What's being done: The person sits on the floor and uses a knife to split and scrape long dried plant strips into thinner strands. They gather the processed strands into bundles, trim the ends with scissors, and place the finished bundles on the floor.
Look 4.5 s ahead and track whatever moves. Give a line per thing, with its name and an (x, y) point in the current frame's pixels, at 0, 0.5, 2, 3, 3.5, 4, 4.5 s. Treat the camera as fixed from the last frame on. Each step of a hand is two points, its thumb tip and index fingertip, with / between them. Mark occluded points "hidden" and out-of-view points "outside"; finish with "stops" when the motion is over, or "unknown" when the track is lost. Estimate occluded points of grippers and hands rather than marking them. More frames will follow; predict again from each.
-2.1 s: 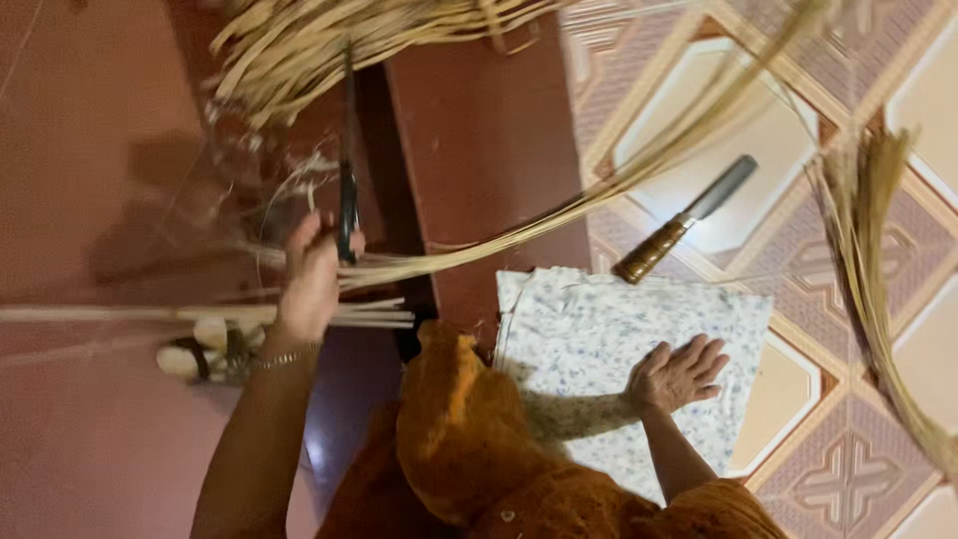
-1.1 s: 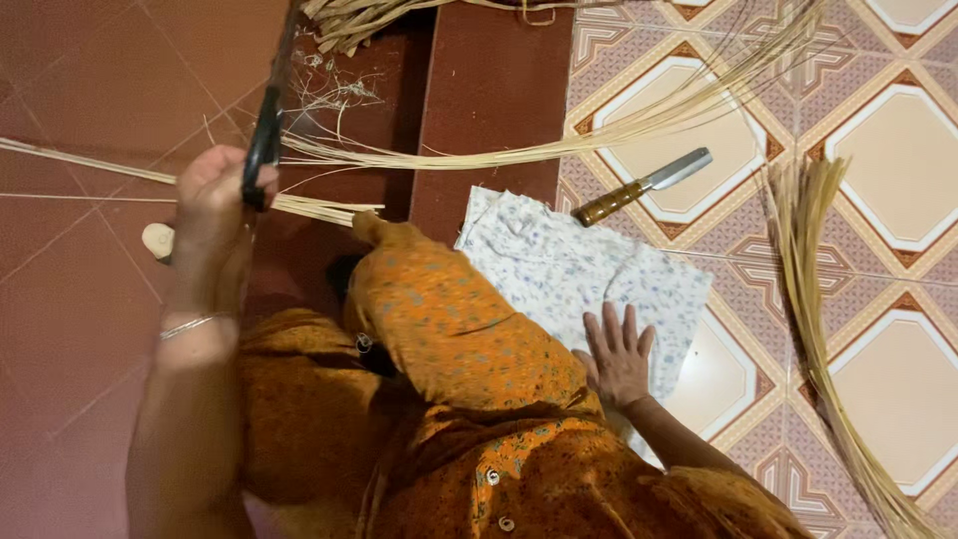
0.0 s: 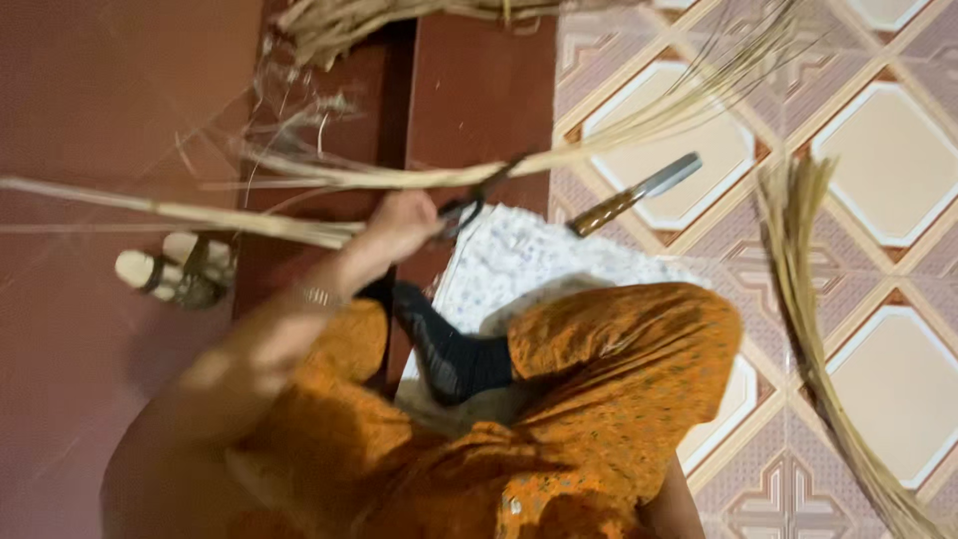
black-handled scissors: (472, 199) (585, 170) hidden hidden (717, 266) stops
long bundle of pale split strands: (566, 156) (566, 156) (597, 119) (614, 117) (596, 110) (565, 172) (567, 175)
left hand: (444, 223)/(437, 226) (554, 204)/(544, 200) (513, 152)/(515, 140) (513, 153)/(512, 134) (509, 143)/(515, 127) (486, 198)/(487, 144) (442, 224)/(433, 188)
right hand: (700, 348)/(688, 347) (613, 194)/(598, 188) (773, 20)/(773, 22) (827, 13)/(826, 17) (765, 32)/(757, 36) (529, 220)/(531, 177) (532, 203)/(525, 180)

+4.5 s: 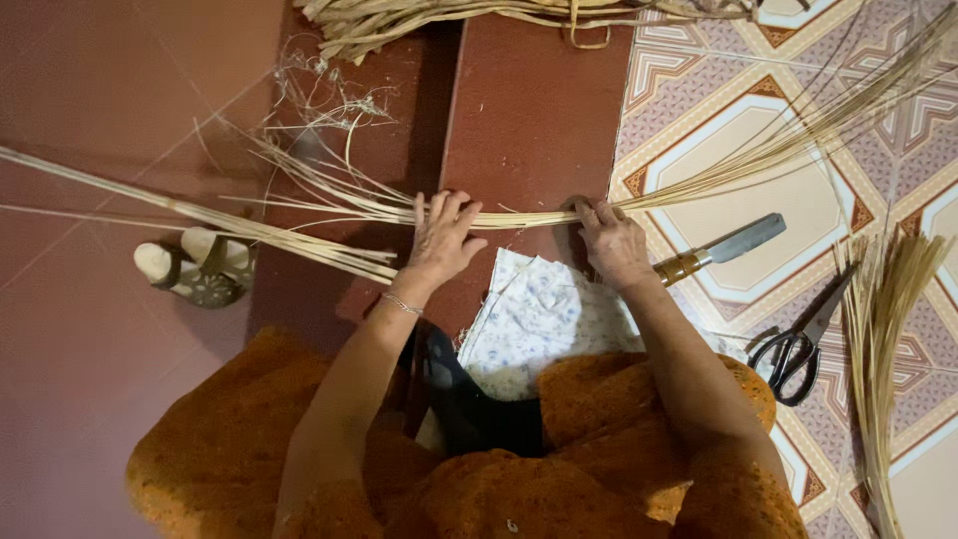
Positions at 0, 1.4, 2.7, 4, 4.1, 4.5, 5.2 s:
black-handled scissors: (802, 338) (802, 338) (800, 335) (554, 348) (547, 340) (545, 296) (543, 283)
long bundle of pale split strands: (629, 204) (656, 199) (650, 206) stops
left hand: (485, 243)/(479, 205) (518, 222)/(512, 221) (528, 223)/(526, 221) (523, 227)/(518, 226) (524, 227)/(519, 227) (527, 234)/(526, 235) (526, 234)/(524, 243)
right hand: (585, 231)/(580, 206) (640, 235)/(650, 208) (759, 366)/(805, 362) (563, 327)/(522, 354) (559, 324)/(523, 355) (554, 281)/(526, 310) (540, 268)/(534, 301)

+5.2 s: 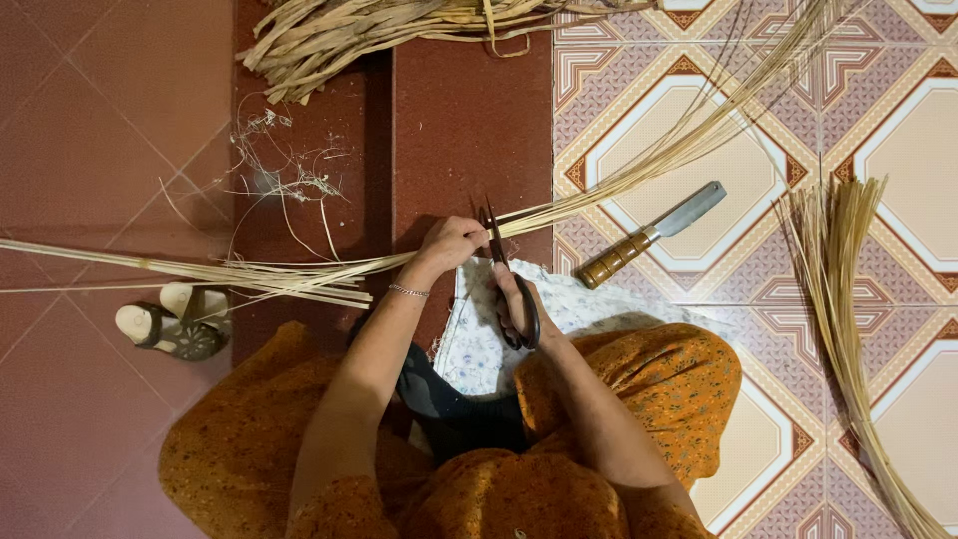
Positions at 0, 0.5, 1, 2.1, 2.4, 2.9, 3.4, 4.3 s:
black-handled scissors: (503, 279) (506, 280) (503, 279) (504, 286) (503, 285) (511, 289) (485, 295) (489, 296)
long bundle of pale split strands: (587, 196) (590, 195) (586, 192) (596, 209) (594, 209) (678, 151) stops
thin bunch of wispy strand ends: hidden hidden hidden hidden hidden (338, 215) (321, 100) (607, 134)
left hand: (485, 235)/(485, 243) (483, 232)/(480, 235) (481, 238)/(481, 242) (498, 246)/(497, 250) (494, 242)/(492, 244) (471, 193)/(480, 188) (454, 177)/(457, 163) (535, 333)/(569, 323)
right hand: (500, 265)/(500, 297) (494, 286)/(496, 298) (495, 271)/(490, 294) (501, 279)/(489, 296) (497, 281)/(499, 302) (500, 287)/(503, 295) (486, 311)/(494, 281) (556, 224)/(551, 236)

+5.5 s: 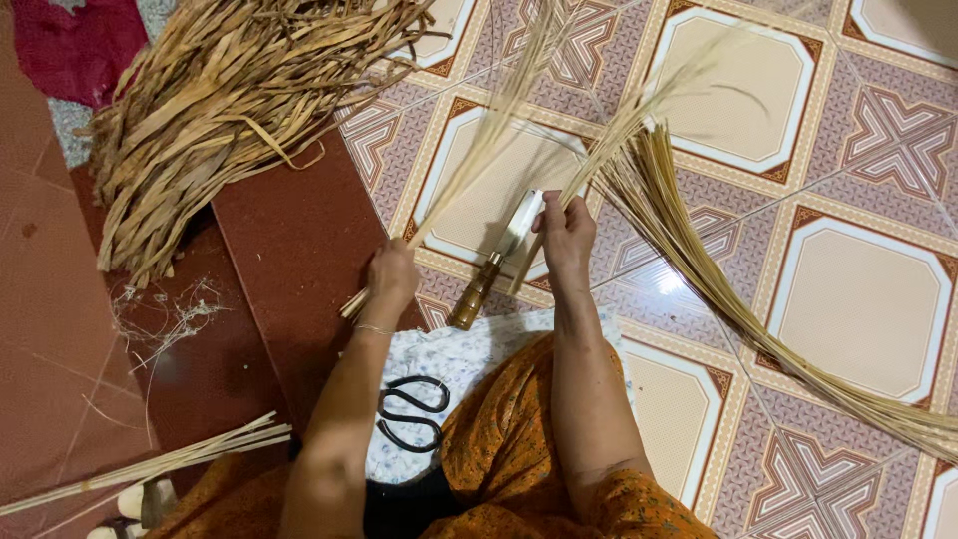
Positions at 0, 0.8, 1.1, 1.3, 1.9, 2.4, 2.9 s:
long bundle of pale split strands: (467, 168) (364, 154) (362, 144) (378, 143) (701, 244) (785, 293) (750, 253)
thin bunch of wispy strand ends: (587, 172) (498, 196) (485, 196) (483, 169) stops
left hand: (408, 261)/(402, 255) (351, 219)/(368, 214) (339, 214)/(362, 208) (357, 215)/(382, 206) (504, 261)/(509, 248) (616, 218)/(631, 203) (620, 210)/(645, 183)
right hand: (550, 197)/(544, 200) (483, 223)/(480, 231) (473, 218)/(481, 227) (464, 202)/(481, 210) (724, 218)/(712, 208) (843, 311)/(824, 311) (770, 260)/(752, 262)

